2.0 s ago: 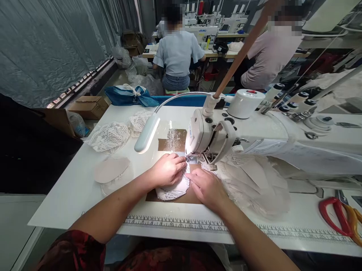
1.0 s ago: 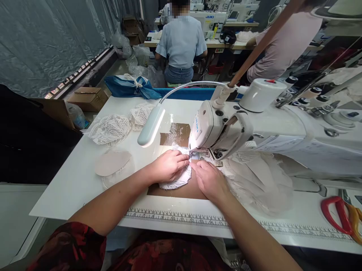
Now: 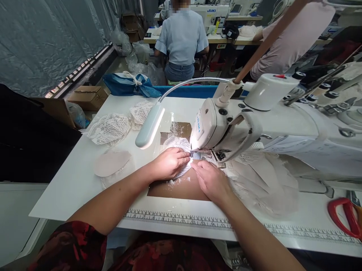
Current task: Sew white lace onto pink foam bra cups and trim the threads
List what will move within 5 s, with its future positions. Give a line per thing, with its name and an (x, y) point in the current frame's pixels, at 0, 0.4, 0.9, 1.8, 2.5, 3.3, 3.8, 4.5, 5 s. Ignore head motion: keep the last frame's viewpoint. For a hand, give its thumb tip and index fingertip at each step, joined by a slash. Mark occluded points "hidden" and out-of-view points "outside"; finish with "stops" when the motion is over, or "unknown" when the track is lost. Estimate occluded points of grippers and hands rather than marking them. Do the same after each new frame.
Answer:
left hand: (186, 165)/(192, 160) (185, 165)/(189, 159) (179, 162)/(181, 157) (174, 172)/(176, 175) (174, 182)/(168, 186) (184, 165)/(183, 164) (184, 170)/(191, 165) (188, 169)/(191, 162) (186, 171)/(188, 169)
right hand: (200, 171)/(190, 164) (200, 170)/(191, 162) (198, 170)/(191, 167) (185, 167)/(184, 168) (182, 175)/(183, 176) (199, 173)/(188, 166) (201, 174)/(190, 169) (203, 170)/(193, 165) (204, 173)/(191, 167)

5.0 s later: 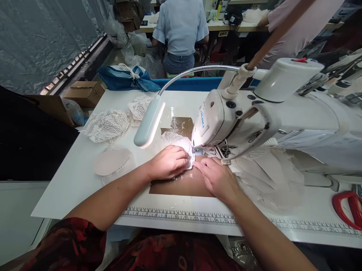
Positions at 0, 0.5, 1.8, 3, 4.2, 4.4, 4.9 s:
pink foam bra cup with white lace: (178, 148) (177, 146) (176, 145) (173, 143) (160, 135) stops
pink foam bra cup with white lace: (113, 163) (113, 163) (113, 163) (113, 163) (108, 164) (113, 172) (185, 181)
left hand: (188, 168)/(190, 166) (186, 167)/(191, 165) (188, 164)/(194, 159) (189, 164)/(193, 158) (123, 147)/(116, 145) (109, 168)/(100, 173) (182, 170)/(192, 153)
right hand: (206, 169)/(193, 164) (206, 170)/(193, 165) (204, 170)/(192, 164) (204, 166)/(193, 156) (202, 167)/(193, 162) (201, 168)/(193, 162) (198, 176)/(195, 177)

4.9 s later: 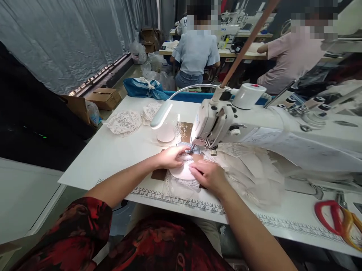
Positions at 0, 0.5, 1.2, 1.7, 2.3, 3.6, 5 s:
pink foam bra cup with white lace: (183, 173) (182, 171) (180, 171) (177, 163) (177, 162) (178, 163) (178, 157)
left hand: (181, 162)/(190, 149) (183, 152)/(188, 149) (188, 165)/(191, 152) (183, 158)/(190, 155) (186, 167)/(192, 159) (187, 167)/(189, 158) (185, 158)/(192, 155)
right hand: (193, 167)/(191, 169) (192, 165)/(190, 158) (192, 164)/(192, 157) (197, 160)/(193, 154) (200, 161)/(192, 155) (200, 159)/(193, 153) (198, 161)/(191, 154)

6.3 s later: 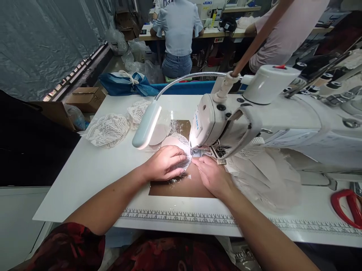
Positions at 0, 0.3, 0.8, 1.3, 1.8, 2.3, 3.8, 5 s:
left hand: (184, 171)/(188, 160) (183, 169)/(187, 164) (183, 161)/(179, 165) (185, 170)/(191, 162) (187, 167)/(191, 158) (184, 173)/(189, 168) (186, 166)/(192, 159) (186, 168)/(184, 161)
right hand: (202, 168)/(190, 160) (202, 169)/(190, 163) (202, 169)/(189, 164) (202, 171)/(190, 165) (203, 169)/(191, 159) (199, 175)/(189, 172) (201, 171)/(191, 167) (202, 170)/(191, 164)

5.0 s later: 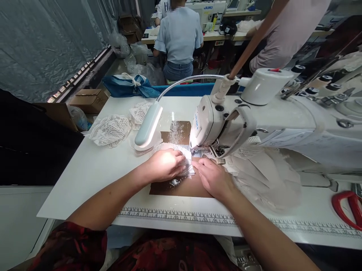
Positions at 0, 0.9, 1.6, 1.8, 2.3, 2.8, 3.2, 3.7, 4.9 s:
pink foam bra cup with white lace: (174, 158) (171, 158) (175, 156) (173, 157) (172, 158) (172, 156) (172, 149) (169, 147) (179, 196)
left hand: (187, 168)/(184, 161) (192, 167)/(193, 159) (186, 165)/(181, 170) (188, 175)/(185, 172) (190, 175)/(193, 163) (188, 168)/(192, 161) (182, 159)/(189, 153) (184, 159)/(185, 149) (185, 181)/(185, 176)
right hand: (202, 170)/(191, 164) (201, 172)/(193, 171) (197, 167)/(189, 162) (192, 170)/(193, 174) (195, 174)/(194, 178) (196, 173)/(193, 171) (193, 169)/(189, 162) (203, 178)/(195, 174) (228, 198)/(216, 178)

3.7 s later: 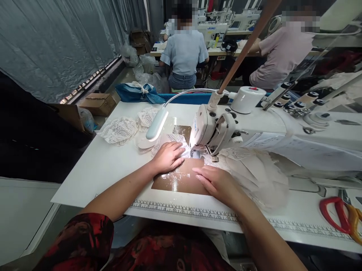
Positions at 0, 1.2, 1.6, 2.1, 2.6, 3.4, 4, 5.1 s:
pink foam bra cup with white lace: (171, 148) (177, 191) (175, 192) (176, 194) (174, 197) (177, 198) (183, 195) (183, 204)
small dark metal thread snips: hidden (222, 189) (202, 178) (195, 178) (193, 179) (192, 176) (201, 173) (194, 181)
left hand: (184, 160)/(185, 150) (183, 177)/(184, 174) (184, 177)/(185, 177) (184, 180)/(185, 181) (186, 183)/(181, 186) unknown
right hand: (199, 175)/(193, 172) (222, 194)/(212, 177) (200, 179)/(193, 170) (189, 180)/(187, 174) (188, 183)/(186, 178) (184, 181)/(181, 173) (188, 180)/(197, 179) (189, 184)/(186, 179)

